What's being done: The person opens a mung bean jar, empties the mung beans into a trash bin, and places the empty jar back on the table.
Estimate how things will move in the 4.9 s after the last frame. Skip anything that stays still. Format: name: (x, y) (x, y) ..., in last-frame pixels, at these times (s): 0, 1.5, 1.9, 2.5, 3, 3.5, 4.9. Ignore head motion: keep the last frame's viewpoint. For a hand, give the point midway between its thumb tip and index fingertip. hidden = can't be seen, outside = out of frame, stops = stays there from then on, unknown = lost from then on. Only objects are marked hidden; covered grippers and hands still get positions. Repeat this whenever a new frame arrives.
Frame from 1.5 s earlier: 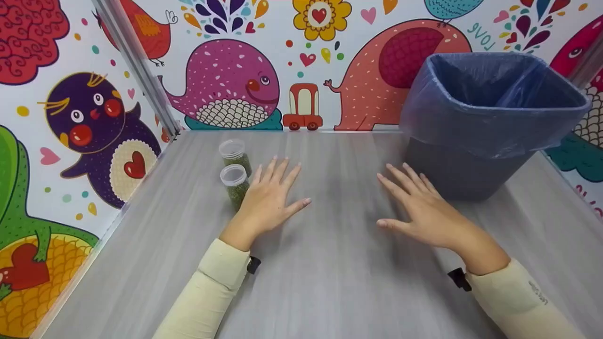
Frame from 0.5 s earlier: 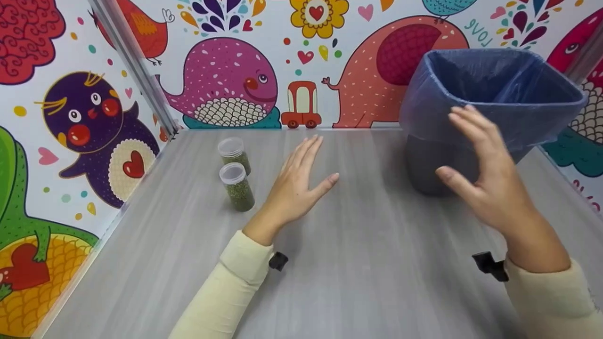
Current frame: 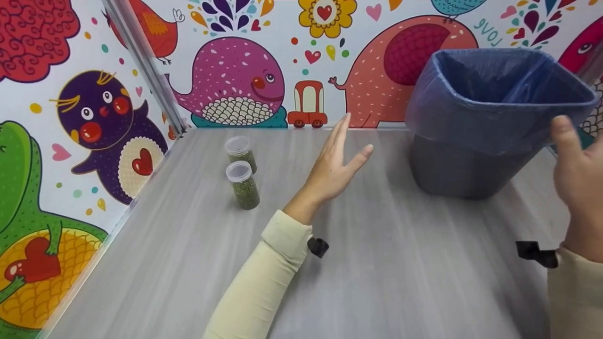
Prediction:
gray trash bin with blue liner: (492, 121) (492, 121) (495, 120) (488, 121) (480, 121) (463, 122) (414, 127)
left hand: (361, 134) (448, 117) (447, 121) (441, 121) (434, 122) (419, 123) (368, 136)

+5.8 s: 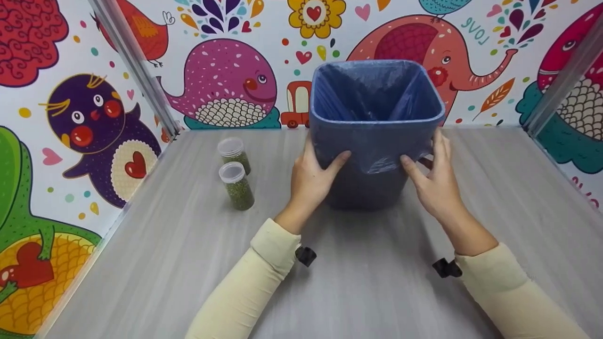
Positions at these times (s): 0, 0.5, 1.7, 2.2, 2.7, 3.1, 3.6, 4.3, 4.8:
gray trash bin with blue liner: (374, 132) (365, 136) (360, 137) stops
left hand: (331, 143) (323, 150) (318, 150) (316, 149) (294, 153) (234, 151) (234, 169) (243, 182) (244, 186)
right hand: (417, 142) (408, 147) stops

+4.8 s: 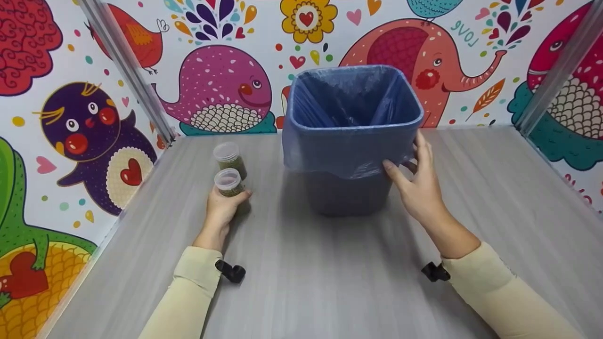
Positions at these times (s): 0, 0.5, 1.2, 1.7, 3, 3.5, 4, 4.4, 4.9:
clear jar of mung beans: (233, 193) (244, 192) (276, 199) (293, 205) (331, 225) stops
clear plastic jar lid: (227, 179) (239, 179) (274, 186) (291, 193) (331, 211) stops
left hand: (241, 191) (254, 193) (285, 202) (304, 210) (345, 230) stops
right hand: (398, 147) (398, 146) (398, 147) (398, 147) (398, 147) (403, 144) (446, 131) (392, 169) (338, 205)

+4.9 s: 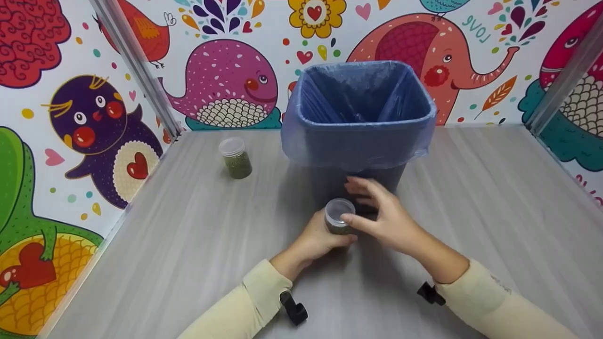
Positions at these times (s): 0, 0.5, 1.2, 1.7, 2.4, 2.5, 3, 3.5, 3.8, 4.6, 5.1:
left hand: (353, 228) (354, 227) (357, 237) (355, 240) (358, 239) (358, 239) (360, 234) (360, 229) (360, 227) (360, 233) (360, 233)
right hand: (344, 202) (330, 215) (328, 222) (329, 226) (330, 229) (330, 230) (337, 218) (339, 221) (339, 222) (334, 222) (331, 223)

